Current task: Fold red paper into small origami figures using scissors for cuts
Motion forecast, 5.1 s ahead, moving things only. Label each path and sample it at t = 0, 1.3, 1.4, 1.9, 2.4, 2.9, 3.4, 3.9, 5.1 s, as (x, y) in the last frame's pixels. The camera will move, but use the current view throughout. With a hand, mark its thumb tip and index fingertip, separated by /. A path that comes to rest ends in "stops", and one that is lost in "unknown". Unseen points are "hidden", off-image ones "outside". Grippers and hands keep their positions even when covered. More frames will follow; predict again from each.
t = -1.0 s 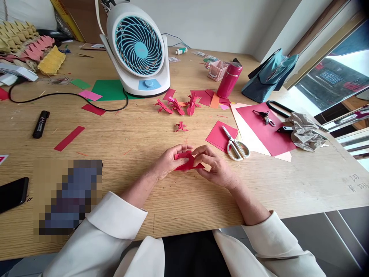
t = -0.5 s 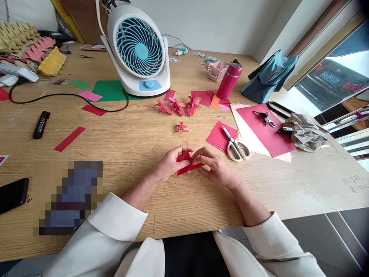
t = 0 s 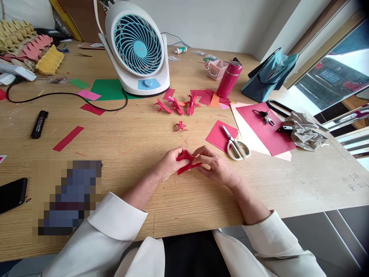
left hand: (194, 161)/(192, 158) (200, 163)/(199, 159) (200, 163)/(199, 158) (196, 161)/(196, 155) (195, 161)/(195, 155) (192, 163)/(198, 154) (188, 163)/(199, 153) (191, 161)/(195, 157) (192, 159)/(192, 156)
right hand: (198, 166)/(191, 166) (198, 156)/(201, 159) (199, 155)/(201, 159) (197, 160)/(196, 159) (199, 160)/(200, 162) (196, 160)/(200, 158) (201, 158)/(199, 156) (203, 157)/(199, 157) (198, 156)/(197, 153)

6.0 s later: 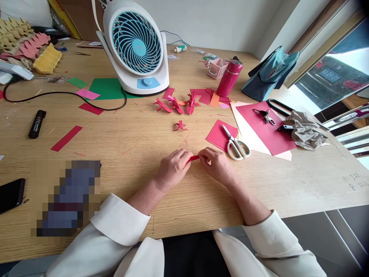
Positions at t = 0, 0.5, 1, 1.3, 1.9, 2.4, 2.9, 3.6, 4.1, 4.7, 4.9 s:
left hand: (188, 159)/(191, 160) (190, 159)/(191, 160) (189, 157)/(190, 159) (190, 157)/(190, 159) (194, 158)/(194, 151) (197, 160)/(196, 156) (200, 162)/(197, 156) (196, 156)/(193, 154) (192, 152)/(187, 153) (196, 155)/(194, 153) (197, 157)/(195, 154)
right hand: (203, 157)/(199, 160) (199, 159)/(196, 154) (200, 157)/(197, 156) (195, 156)/(196, 157) (201, 153)/(199, 156) (199, 155)/(196, 157) (201, 156)/(196, 155) (199, 160)/(191, 159) (186, 167)/(194, 161) (198, 158)/(195, 157) (200, 157)/(198, 156)

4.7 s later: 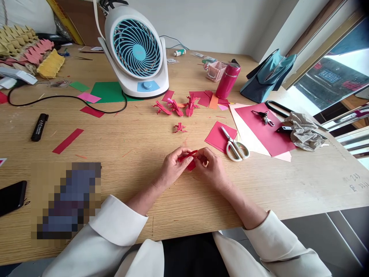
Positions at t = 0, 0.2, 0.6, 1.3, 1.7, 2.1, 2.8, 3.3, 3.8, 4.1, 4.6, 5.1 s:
red folded origami paper: (191, 159) (192, 160) (193, 159) (196, 163) (199, 161) (198, 161) (198, 159) (199, 157) (202, 160) stops
left hand: (195, 157)/(193, 155) (196, 159)/(194, 155) (188, 154)/(195, 155) (196, 160)/(193, 162) (195, 161)/(194, 164) (194, 163)/(194, 166) stops
right hand: (197, 160)/(194, 159) (199, 158)/(197, 158) (203, 156)/(201, 157) (203, 156)/(201, 157) (201, 155)/(202, 150) (200, 154)/(201, 155) (201, 153)/(202, 154) (200, 156)/(200, 151) (197, 159)/(198, 161) (199, 159)/(198, 159) (200, 162)/(196, 160) (202, 163)/(199, 159)

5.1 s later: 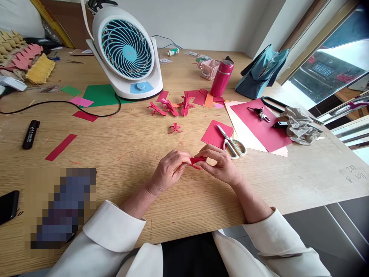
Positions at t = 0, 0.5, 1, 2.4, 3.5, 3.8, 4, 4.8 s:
red folded origami paper: (198, 161) (197, 162) (195, 162) (192, 160) (187, 157) (188, 158) (189, 158) (189, 154)
left hand: (188, 163)/(192, 164) (191, 166)/(192, 167) (191, 164)/(191, 167) (188, 160)/(188, 162) (191, 160)/(187, 159) (191, 161)/(184, 163) (188, 160)/(180, 165) (193, 163)/(194, 160)
right hand: (198, 163)/(194, 159) (200, 161)/(198, 162) (199, 159)/(199, 162) (193, 159)/(194, 161) (188, 164)/(189, 165) (187, 166)/(188, 165) (190, 165)/(191, 165) (192, 157)/(196, 162)

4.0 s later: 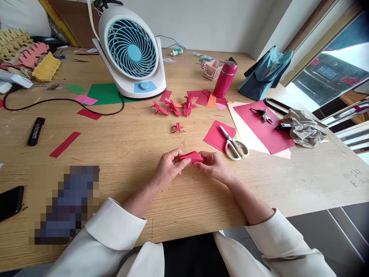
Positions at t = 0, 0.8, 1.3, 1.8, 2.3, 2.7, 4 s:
left hand: (191, 159)/(182, 164) (195, 163)/(196, 160) (194, 165)/(190, 168) (195, 165)/(193, 168) (194, 161)/(186, 164) (193, 159)/(188, 163) (194, 158)/(191, 164)
right hand: (192, 164)/(193, 165) (195, 157)/(199, 162) (193, 156)/(198, 163) (193, 158)/(198, 163) (195, 156)/(195, 155) (196, 159)/(193, 157) (197, 159)/(192, 159)

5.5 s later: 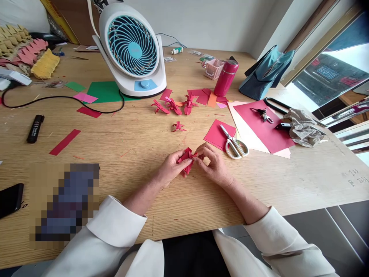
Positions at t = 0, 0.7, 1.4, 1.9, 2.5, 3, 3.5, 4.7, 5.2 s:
red folded origami paper: (187, 161) (191, 159) (188, 159) (190, 161) (192, 155) (187, 153) (187, 154) (191, 156) (189, 160)
left hand: (196, 159)/(193, 160) (195, 157)/(195, 162) (192, 167)/(183, 171) (192, 156)/(188, 167) (188, 152)/(191, 152) (192, 159)/(190, 150) (191, 159)/(190, 157) (188, 154)/(186, 159) (188, 154)/(185, 163)
right hand: (194, 158)/(194, 160) (196, 154)/(199, 158) (193, 157)/(196, 162) (193, 157)/(195, 160) (199, 152)/(200, 154) (196, 155)/(196, 157) (193, 159)/(194, 157) (195, 157)/(194, 151) (195, 159)/(194, 151)

